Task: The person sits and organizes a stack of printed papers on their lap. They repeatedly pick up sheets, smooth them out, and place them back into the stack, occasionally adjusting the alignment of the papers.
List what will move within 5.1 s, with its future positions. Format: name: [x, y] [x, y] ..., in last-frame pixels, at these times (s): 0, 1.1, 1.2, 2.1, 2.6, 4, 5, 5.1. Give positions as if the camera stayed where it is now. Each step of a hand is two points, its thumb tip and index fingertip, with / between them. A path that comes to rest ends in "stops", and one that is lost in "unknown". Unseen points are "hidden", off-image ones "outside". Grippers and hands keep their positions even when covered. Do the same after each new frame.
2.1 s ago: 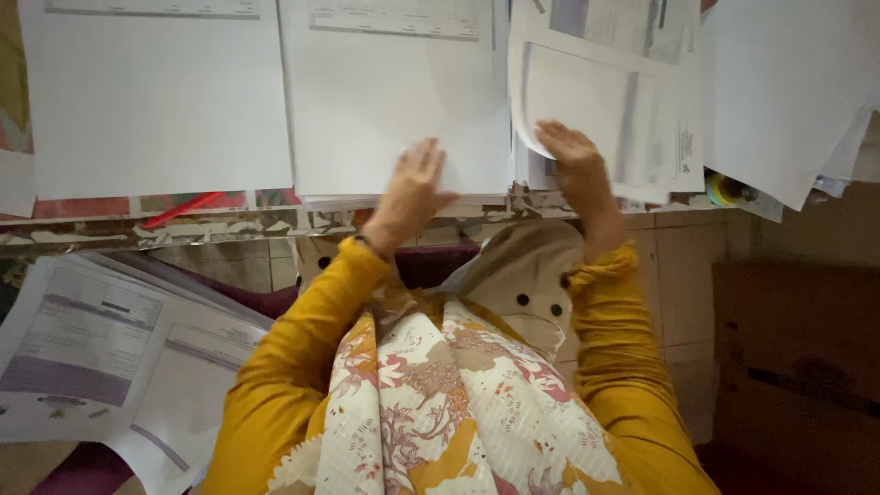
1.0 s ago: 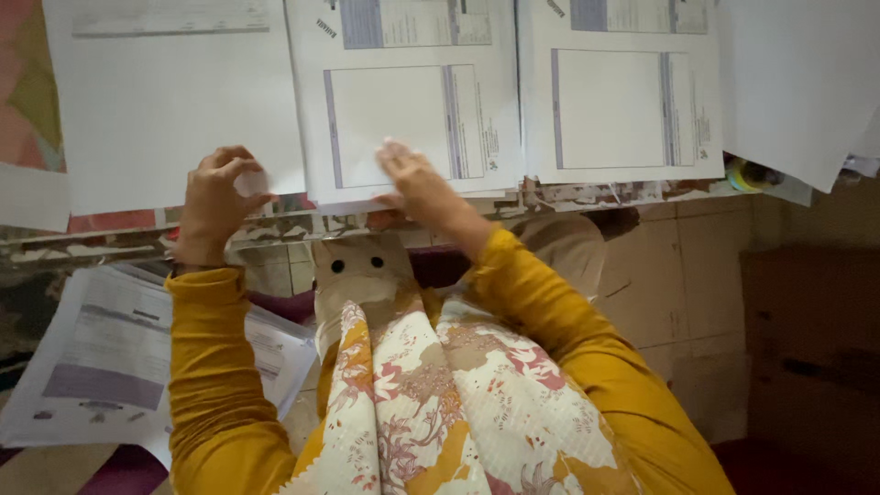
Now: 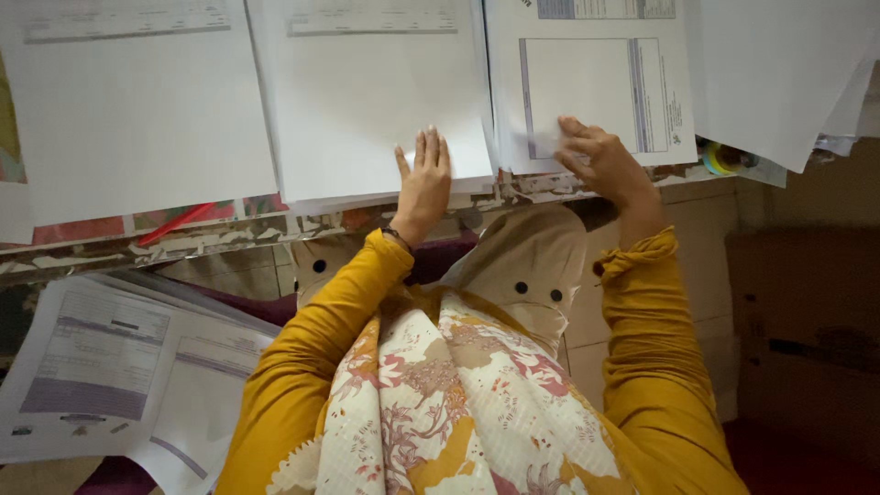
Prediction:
purple-bordered printed form: [591, 48] [416, 34] [422, 42] hidden hidden hidden hidden hidden
purple-bordered printed form: hidden [640, 45] [640, 45] [588, 53] [407, 47] hidden hidden hidden
purple-bordered printed form: hidden hidden hidden [699, 67] [699, 67] [594, 59] [413, 58] [413, 58]
mostly blank white sheet: [137, 85] [154, 49] [148, 55] [397, 62] hidden hidden hidden hidden
mostly blank white sheet: hidden hidden hidden [158, 63] [150, 63] [400, 78] hidden hidden
left hand: [441, 176]/[443, 140] [218, 144]/[230, 108] [226, 132]/[233, 89] [436, 161]/[428, 126] [261, 180]/[240, 154] [476, 188]/[465, 142] [271, 174]/[258, 154] [269, 168]/[257, 158]
right hand: [555, 158]/[555, 149] [383, 174]/[386, 119] [463, 153]/[470, 108] [534, 126]/[513, 113] [359, 144]/[342, 134] [537, 130]/[516, 118] [530, 152]/[548, 114] [562, 168]/[586, 123]

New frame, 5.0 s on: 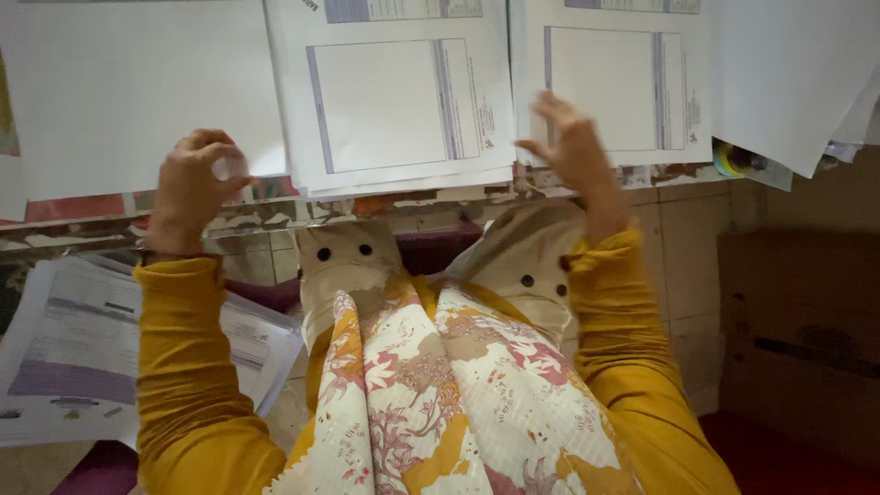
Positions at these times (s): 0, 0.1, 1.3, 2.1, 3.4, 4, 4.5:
purple-bordered printed form: [613, 44] [613, 44] [504, 51] [391, 50] hidden hidden hidden
purple-bordered printed form: hidden hidden [616, 42] [616, 42] [438, 35] [404, 44] [398, 49]
mostly blank white sheet: [140, 66] [142, 64] [357, 71] hidden hidden hidden hidden
mostly blank white sheet: hidden hidden [133, 68] [129, 64] [323, 105] [294, 86] hidden
left hand: [252, 178]/[238, 157] [250, 171]/[236, 161] [354, 142]/[337, 125] [200, 134]/[211, 95] [342, 218]/[303, 138] [351, 177]/[359, 163] [250, 195]/[231, 151]
right hand: [513, 144]/[529, 105] [546, 158]/[567, 113] [451, 123]/[431, 111] [500, 150]/[525, 104] [394, 128]/[371, 106] [372, 149]/[350, 131] [366, 180]/[370, 143]

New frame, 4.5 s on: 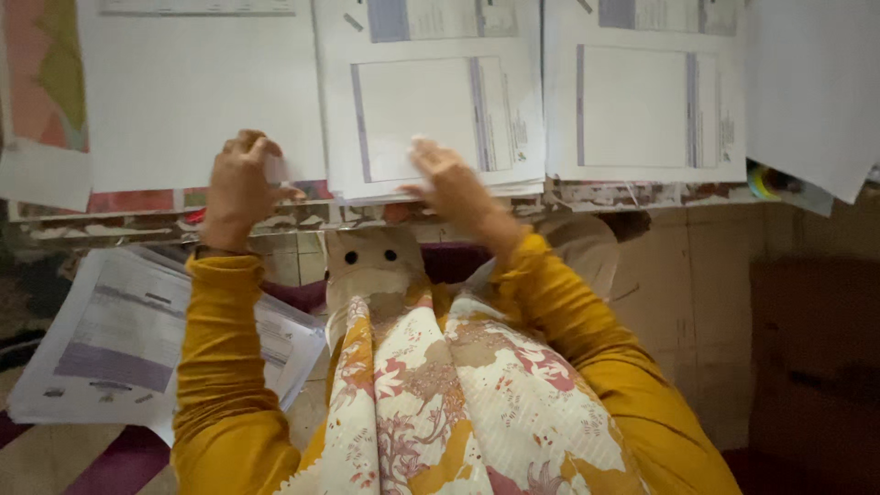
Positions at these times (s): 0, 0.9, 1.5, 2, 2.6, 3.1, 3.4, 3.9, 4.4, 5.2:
purple-bordered printed form: [643, 58] [643, 58] [625, 63] [440, 64] [428, 68] [428, 76] [428, 76] hidden hidden hidden
purple-bordered printed form: hidden hidden hidden [637, 63] [637, 63] [637, 63] [644, 64] [590, 76] [437, 72] [517, 111]
mostly blank white sheet: [204, 69] [295, 70] [424, 80] hidden hidden hidden hidden hidden hidden hidden
mostly blank white sheet: hidden [180, 76] [180, 76] [180, 76] [201, 76] [242, 81] [383, 70] [412, 86] hidden hidden
mostly blank white sheet: hidden hidden hidden hidden hidden hidden [194, 79] [194, 79] [198, 78] [409, 80]
left hand: [291, 198]/[277, 156] [342, 127]/[352, 89] [502, 178]/[475, 137] [292, 193]/[272, 158] [281, 181]/[272, 160] [291, 115]/[296, 89] [427, 143]/[458, 107] [422, 160]/[419, 148] [284, 183]/[272, 162] [457, 160]/[473, 129]
right hand: [399, 189]/[406, 154] [585, 171]/[585, 152] [577, 135]/[560, 117] [388, 157]/[371, 146] [409, 180]/[409, 154] [575, 188]/[588, 146] [586, 167]/[587, 160] [529, 140]/[513, 130] [381, 172]/[367, 155] [577, 185]/[585, 150]

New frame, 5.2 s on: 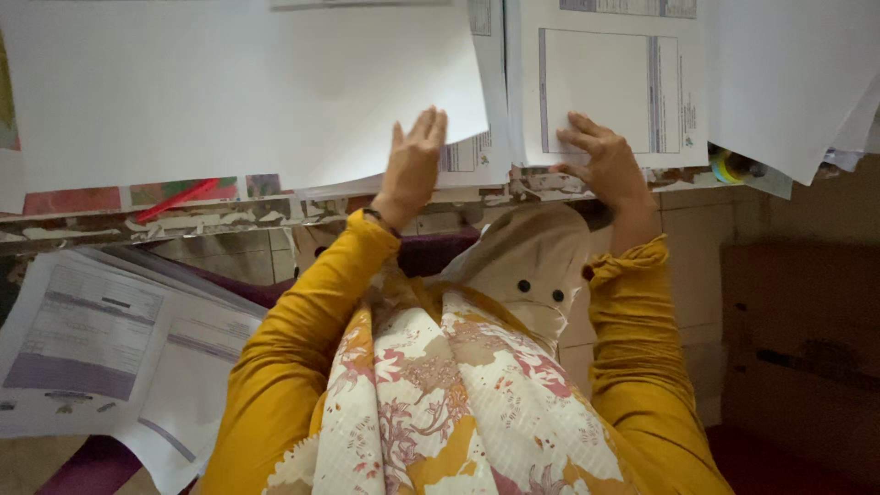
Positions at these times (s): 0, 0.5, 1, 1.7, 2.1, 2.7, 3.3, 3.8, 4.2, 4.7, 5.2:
purple-bordered printed form: [610, 47] [556, 62] [398, 57] [395, 62] [395, 62] hidden hidden hidden hidden hidden hidden
purple-bordered printed form: hidden [607, 50] [607, 50] [607, 50] [613, 56] [612, 57] [612, 57] [612, 57] [597, 61] [405, 41] [406, 55]
mostly blank white sheet: [137, 66] [137, 66] [144, 68] [164, 71] [367, 69] [396, 74] [396, 74] [396, 74] [396, 74] hidden hidden
mostly blank white sheet: hidden hidden hidden hidden [155, 69] [155, 69] [155, 69] [155, 69] [155, 69] [157, 65] [194, 65]
left hand: [428, 148]/[443, 116] [336, 155]/[314, 127] [245, 177]/[233, 159] [222, 132]/[231, 99] [411, 153]/[433, 120] [459, 205]/[455, 172] [427, 191]/[423, 164] [432, 196]/[423, 163] [274, 181]/[247, 146] [247, 167]/[239, 157] [262, 112]/[268, 85]
right hand: [548, 171]/[555, 135] [493, 132]/[472, 116] [350, 173]/[334, 151] [539, 181]/[552, 133] [551, 160]/[545, 141] [584, 141]/[583, 144] [589, 141]/[592, 143] [551, 173]/[564, 150] [539, 137]/[520, 118] [359, 148]/[338, 128] [496, 155]/[515, 107]

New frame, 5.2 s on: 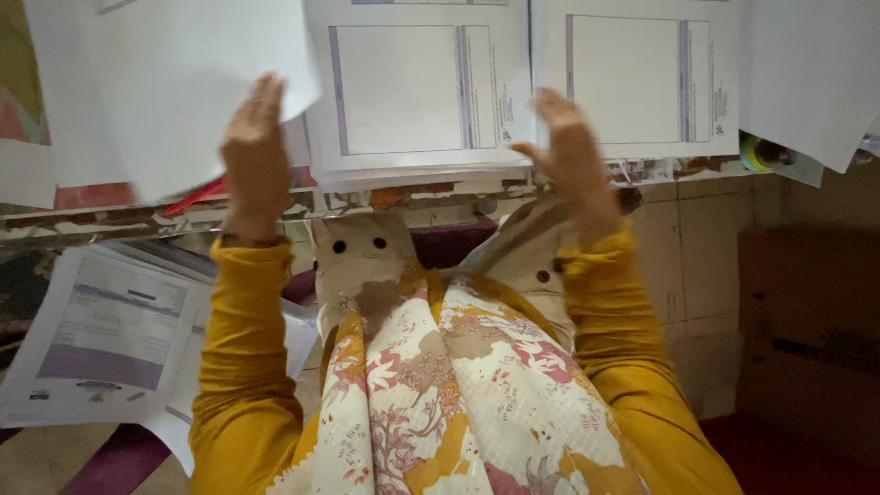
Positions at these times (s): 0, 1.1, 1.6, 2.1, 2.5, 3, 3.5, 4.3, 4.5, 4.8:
purple-bordered printed form: [635, 39] [632, 38] [466, 33] [408, 36] [409, 40] [409, 40] [409, 40] hidden hidden hidden
purple-bordered printed form: hidden hidden [638, 33] [638, 33] [638, 33] [637, 35] [635, 41] [434, 28] [412, 37] [409, 39]
mostly blank white sheet: [199, 58] [406, 66] [332, 69] hidden hidden hidden hidden hidden hidden hidden
mostly blank white sheet: hidden [170, 64] [170, 64] [163, 56] [173, 59] [164, 58] [397, 49] hidden hidden hidden
left hand: [270, 105]/[275, 77] [463, 154]/[475, 133] [377, 139]/[376, 136] [268, 172]/[237, 148] [259, 175]/[239, 149] [204, 137]/[209, 96] [436, 139]/[452, 102] [286, 181]/[256, 140] [276, 176]/[254, 150] [263, 170]/[252, 130]
right hand: [509, 146]/[528, 96] [594, 142]/[573, 120] [420, 111]/[390, 93] [384, 165]/[375, 116] [566, 167]/[576, 117] [580, 134]/[578, 105] [573, 139]/[576, 143] [387, 123]/[362, 113] [365, 144]/[348, 122] [451, 134]/[451, 107]

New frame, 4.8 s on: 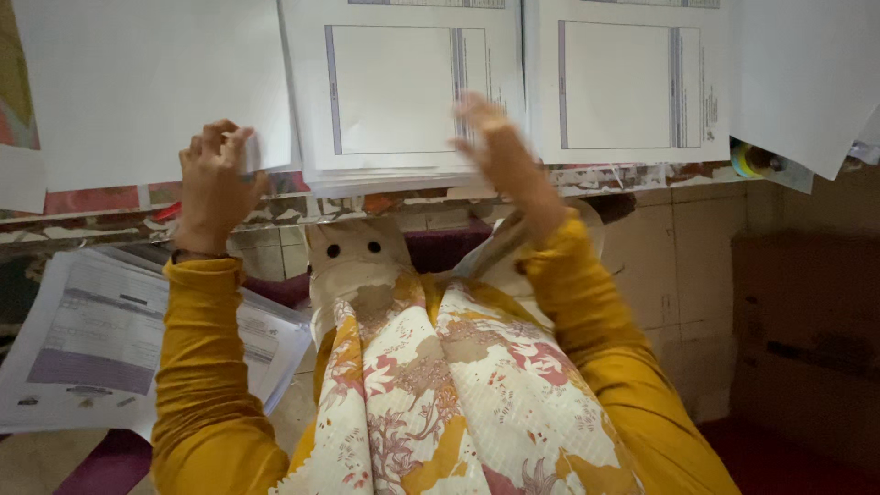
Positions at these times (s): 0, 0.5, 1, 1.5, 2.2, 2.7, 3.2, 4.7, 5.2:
purple-bordered printed form: [630, 41] [630, 41] [619, 44] [426, 32] [443, 58] hidden hidden hidden hidden
purple-bordered printed form: hidden hidden hidden [627, 43] [627, 43] [630, 47] [453, 48] hidden hidden
mostly blank white sheet: [158, 58] [312, 60] [407, 65] hidden hidden hidden hidden hidden hidden
mostly blank white sheet: hidden [152, 67] [152, 67] [159, 66] [271, 62] [405, 69] [320, 78] hidden hidden
mostly blank white sheet: hidden hidden hidden hidden [158, 74] [158, 74] [167, 69] [442, 78] [460, 71]
left hand: [258, 173]/[248, 133] [373, 120]/[404, 88] [494, 178]/[477, 133] [278, 186]/[251, 148] [335, 102]/[342, 72] [466, 158]/[473, 133] [280, 192]/[258, 150] [480, 170]/[480, 127] [468, 163]/[474, 154]
right hand: [448, 138]/[447, 111] [563, 168]/[569, 126] [571, 130]/[554, 110] [380, 130]/[358, 120] [562, 174]/[569, 121] [582, 147]/[562, 124] [394, 134]/[372, 121] [569, 170]/[575, 143] [587, 151]/[596, 141]

